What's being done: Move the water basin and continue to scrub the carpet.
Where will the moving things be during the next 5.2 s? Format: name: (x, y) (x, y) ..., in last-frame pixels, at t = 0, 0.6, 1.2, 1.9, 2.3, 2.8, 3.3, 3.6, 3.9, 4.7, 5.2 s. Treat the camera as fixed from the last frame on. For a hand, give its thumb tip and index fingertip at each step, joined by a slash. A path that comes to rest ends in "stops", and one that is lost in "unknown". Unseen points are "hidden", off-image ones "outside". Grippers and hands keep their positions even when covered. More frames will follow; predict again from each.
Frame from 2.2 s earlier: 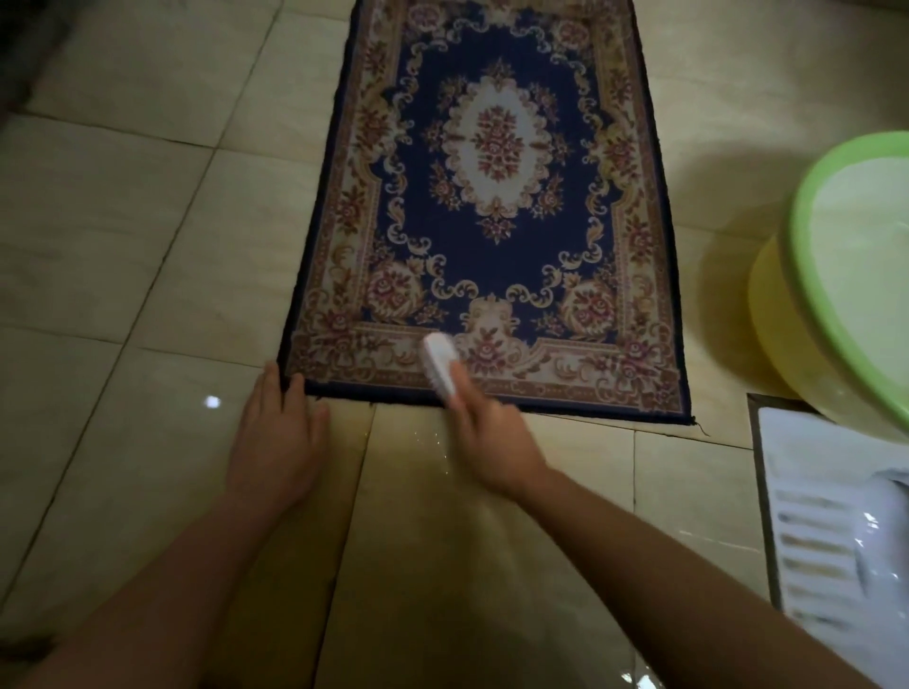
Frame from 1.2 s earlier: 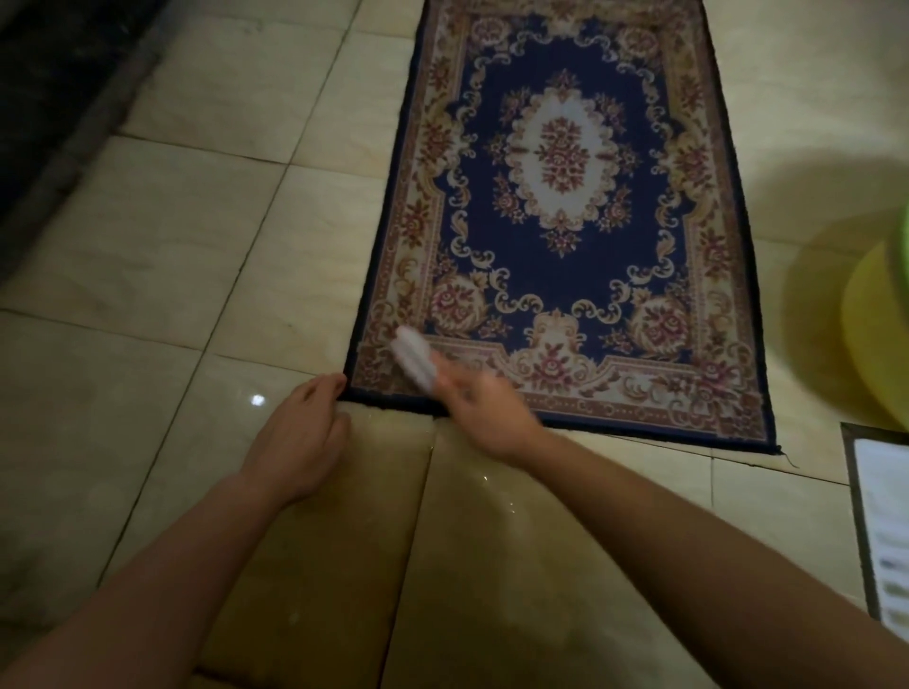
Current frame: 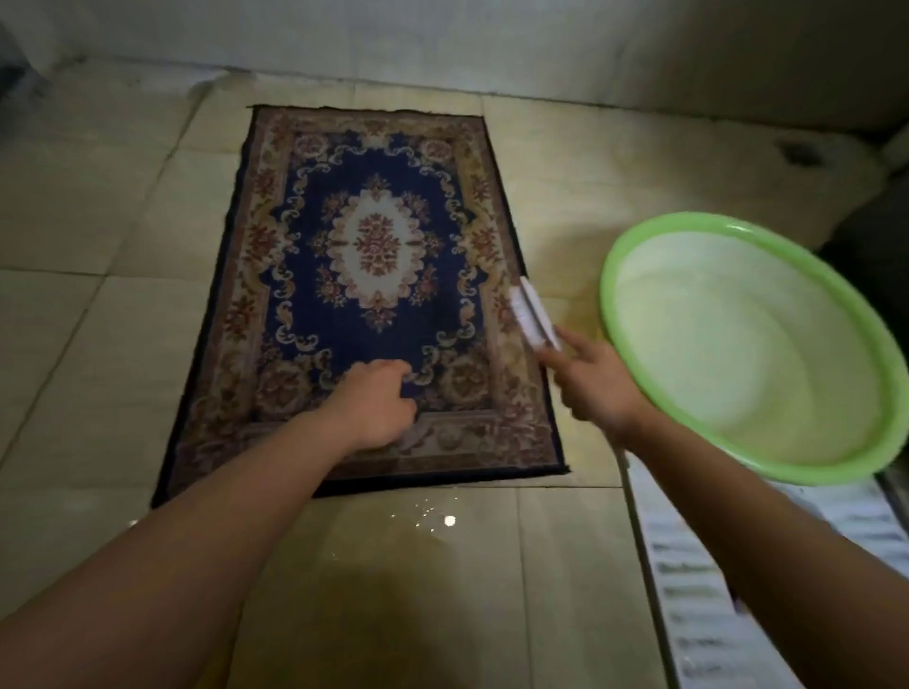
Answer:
white scrub brush: (534, 315) (687, 378) (866, 339) (828, 350) outside outside hidden hidden hidden hidden hidden
green-rimmed plastic basin: (753, 345) (753, 345) (756, 333) (723, 346) (803, 280) outside hidden hidden hidden hidden outside
left hand: (411, 395)/(410, 363) (639, 351)/(603, 294) (627, 342)/(587, 273) (599, 315)/(590, 304) (651, 232)/(656, 209) outside unknown
right hand: (539, 343)/(541, 323) (715, 397)/(708, 409) (906, 371)/outside (870, 406)/(853, 395) outside outside unknown

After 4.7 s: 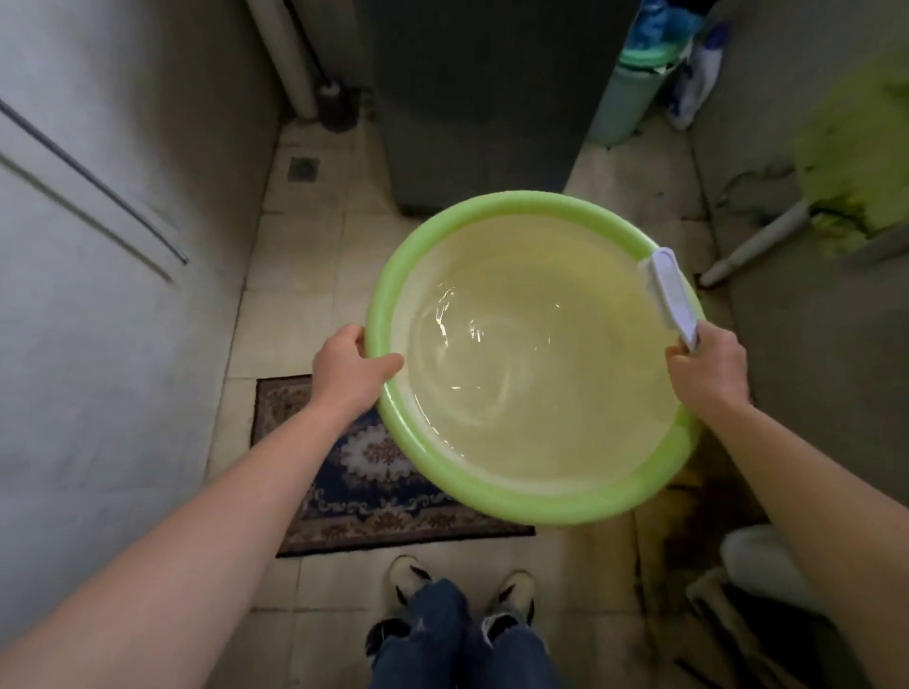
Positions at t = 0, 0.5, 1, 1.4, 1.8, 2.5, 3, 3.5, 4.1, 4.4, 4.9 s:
white scrub brush: (672, 296) (672, 432) (654, 462) (663, 451) (641, 445) (557, 466) (511, 489) (492, 518) (489, 513) (511, 496) (470, 527)
green-rimmed plastic basin: (537, 355) (576, 451) (583, 457) (597, 444) stops
left hand: (402, 356)/(385, 345) (487, 429)/(475, 419) (530, 421)/(521, 416) (550, 408)/(541, 403) (547, 418)/(539, 397) (474, 475)/(470, 463) (457, 501)/(451, 472) (451, 531)/(439, 491) stops
right hand: (680, 348)/(688, 358) (675, 469)/(683, 472) (648, 488)/(657, 488) (659, 474)/(666, 475) (642, 469)/(652, 467) (554, 485)/(553, 487) (511, 497)/(521, 486) (501, 527)/(499, 509) (496, 527)/(496, 508) (512, 508)/(514, 491) (477, 540)/(476, 520)

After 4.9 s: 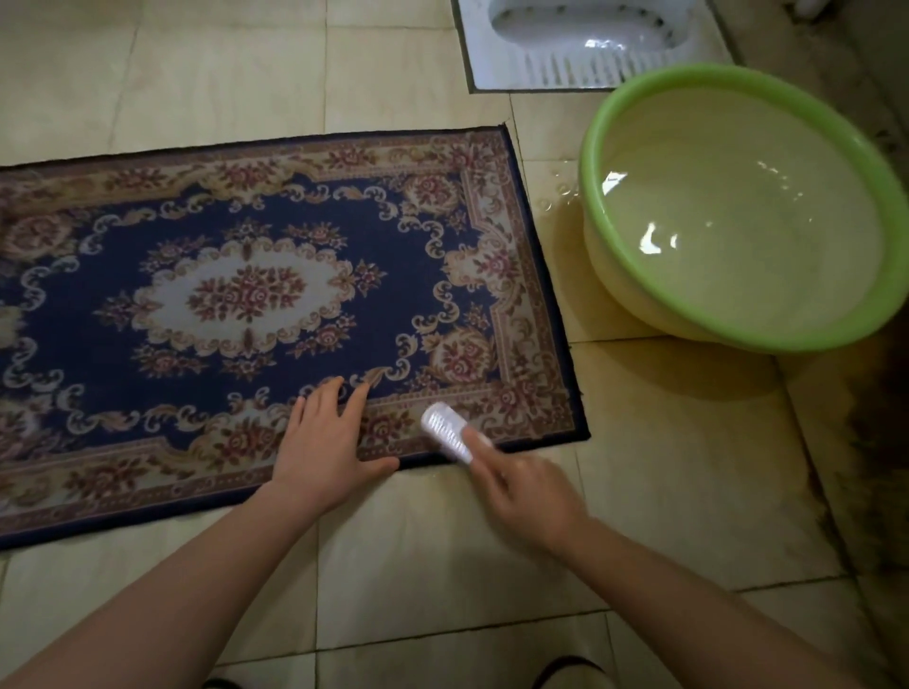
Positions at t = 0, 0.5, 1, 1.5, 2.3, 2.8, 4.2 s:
white scrub brush: (450, 433) (449, 453) (545, 355) (547, 354) (496, 354) (417, 376) (271, 507)
left hand: (405, 449)/(369, 362) (405, 452)/(369, 365) (404, 452)/(369, 366) (403, 452)/(366, 369) (285, 514)/(219, 482) (263, 518)/(234, 506) (176, 530)/(183, 501)
right hand: (472, 459)/(463, 419) (478, 462)/(461, 431) (565, 368)/(558, 352) (554, 372)/(555, 347) (502, 372)/(508, 349) (435, 404)/(435, 369) (299, 531)/(288, 489)

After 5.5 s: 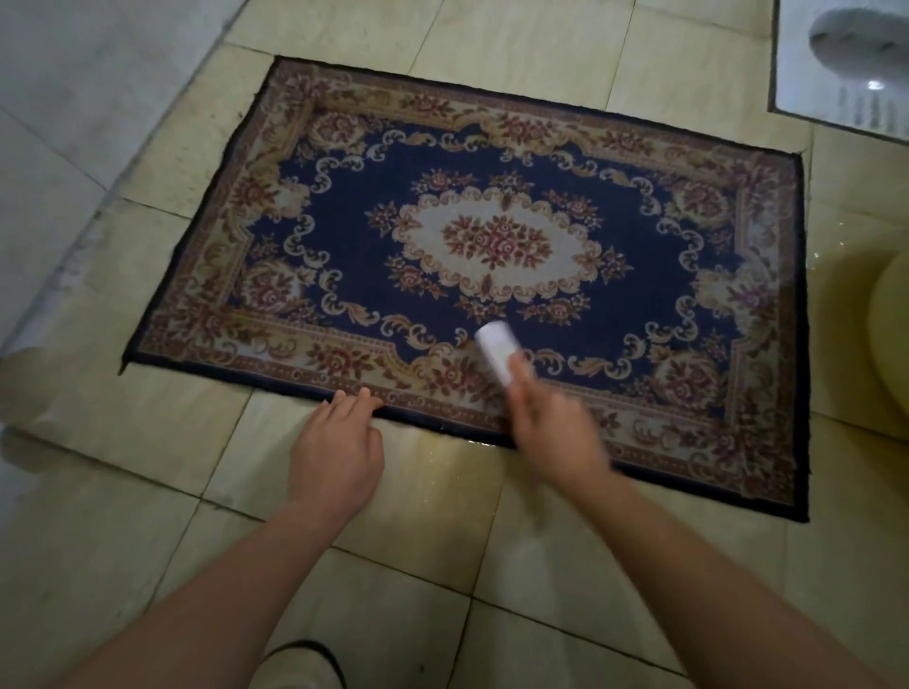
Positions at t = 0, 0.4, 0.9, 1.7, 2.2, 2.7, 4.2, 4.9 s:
white scrub brush: (500, 352) (503, 325) (417, 415) (486, 439) (724, 450) (614, 459) (614, 351) (451, 421)
left hand: (366, 423)/(372, 394) (361, 427)/(373, 398) (353, 420)/(368, 391) (367, 418)/(375, 398) (443, 419)/(391, 396) (440, 420)/(387, 399) (438, 421)/(385, 400) (396, 402)/(372, 392)
right hand: (516, 382)/(518, 345) (516, 348)/(520, 318) (441, 442)/(431, 404) (507, 473)/(501, 429) (725, 487)/(741, 453) (619, 498)/(630, 453) (626, 374)/(630, 344) (477, 436)/(464, 399)

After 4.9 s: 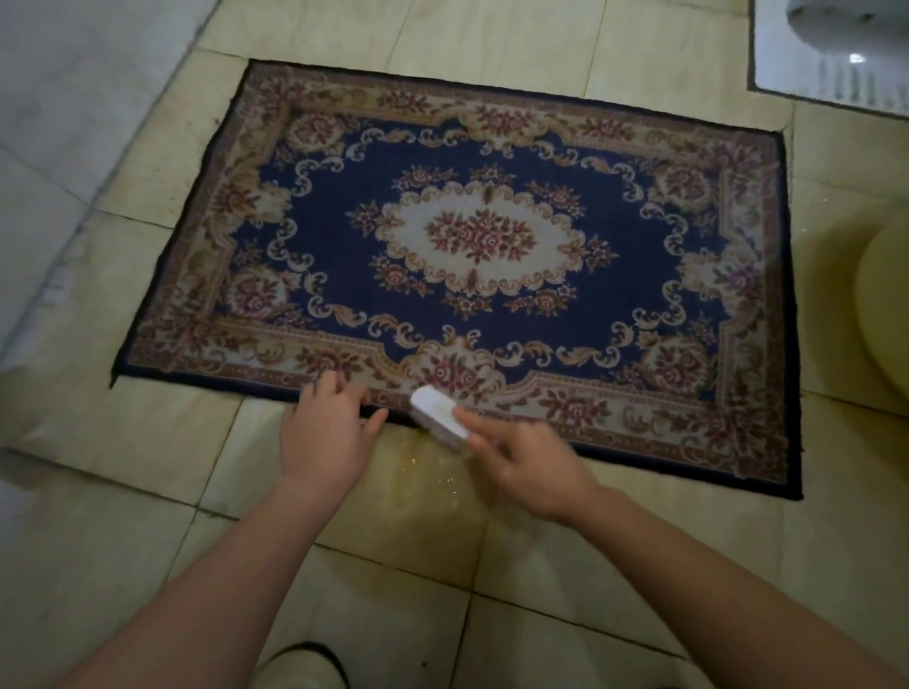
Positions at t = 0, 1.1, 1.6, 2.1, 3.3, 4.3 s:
white scrub brush: (442, 418) (346, 404) (312, 395) (285, 357) (249, 290) (183, 377)
left hand: (387, 401)/(363, 392) (283, 403)/(263, 380) (260, 403)/(258, 382) (212, 388)/(206, 360) (167, 390)/(173, 358) (145, 405)/(165, 358)
right hand: (468, 431)/(454, 394) (367, 427)/(359, 391) (334, 406)/(329, 377) (309, 361)/(306, 339) (266, 294)/(272, 274) (201, 387)/(195, 367)

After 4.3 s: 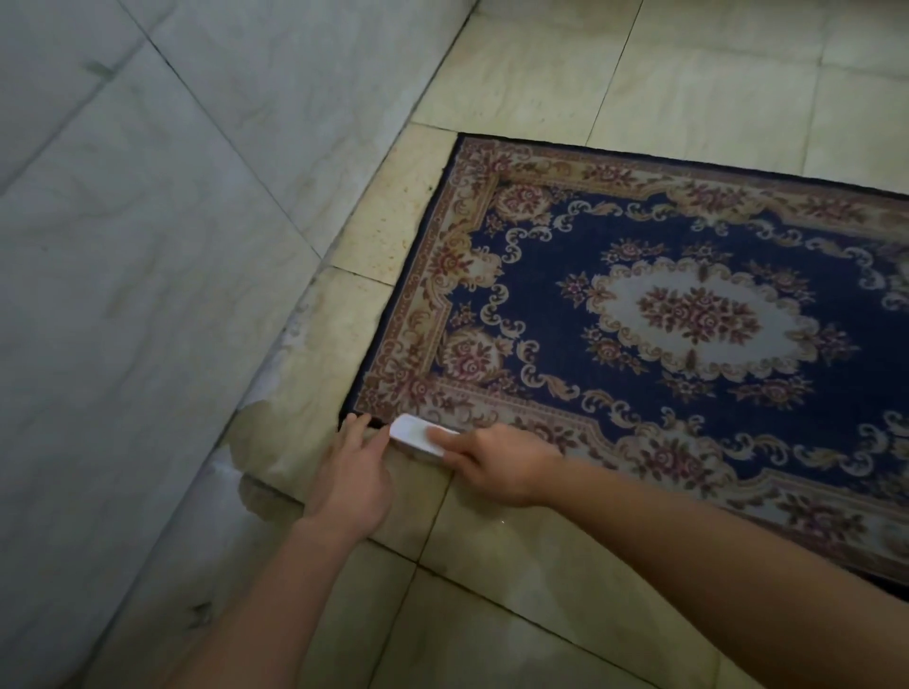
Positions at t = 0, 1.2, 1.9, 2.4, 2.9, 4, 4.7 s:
white scrub brush: (422, 436) (695, 354) (626, 493) (716, 448) (802, 498) outside outside
left hand: (376, 455)/(387, 409) (495, 449)/(421, 418) (513, 458)/(431, 425) (512, 458)/(432, 426) (608, 473)/(593, 426) (677, 507)/(659, 447) (681, 507)/(663, 447)
right hand: (444, 451)/(426, 426) (717, 374)/(705, 346) (660, 522)/(632, 477) (752, 473)/(737, 429) (832, 536)/(816, 491) outside outside

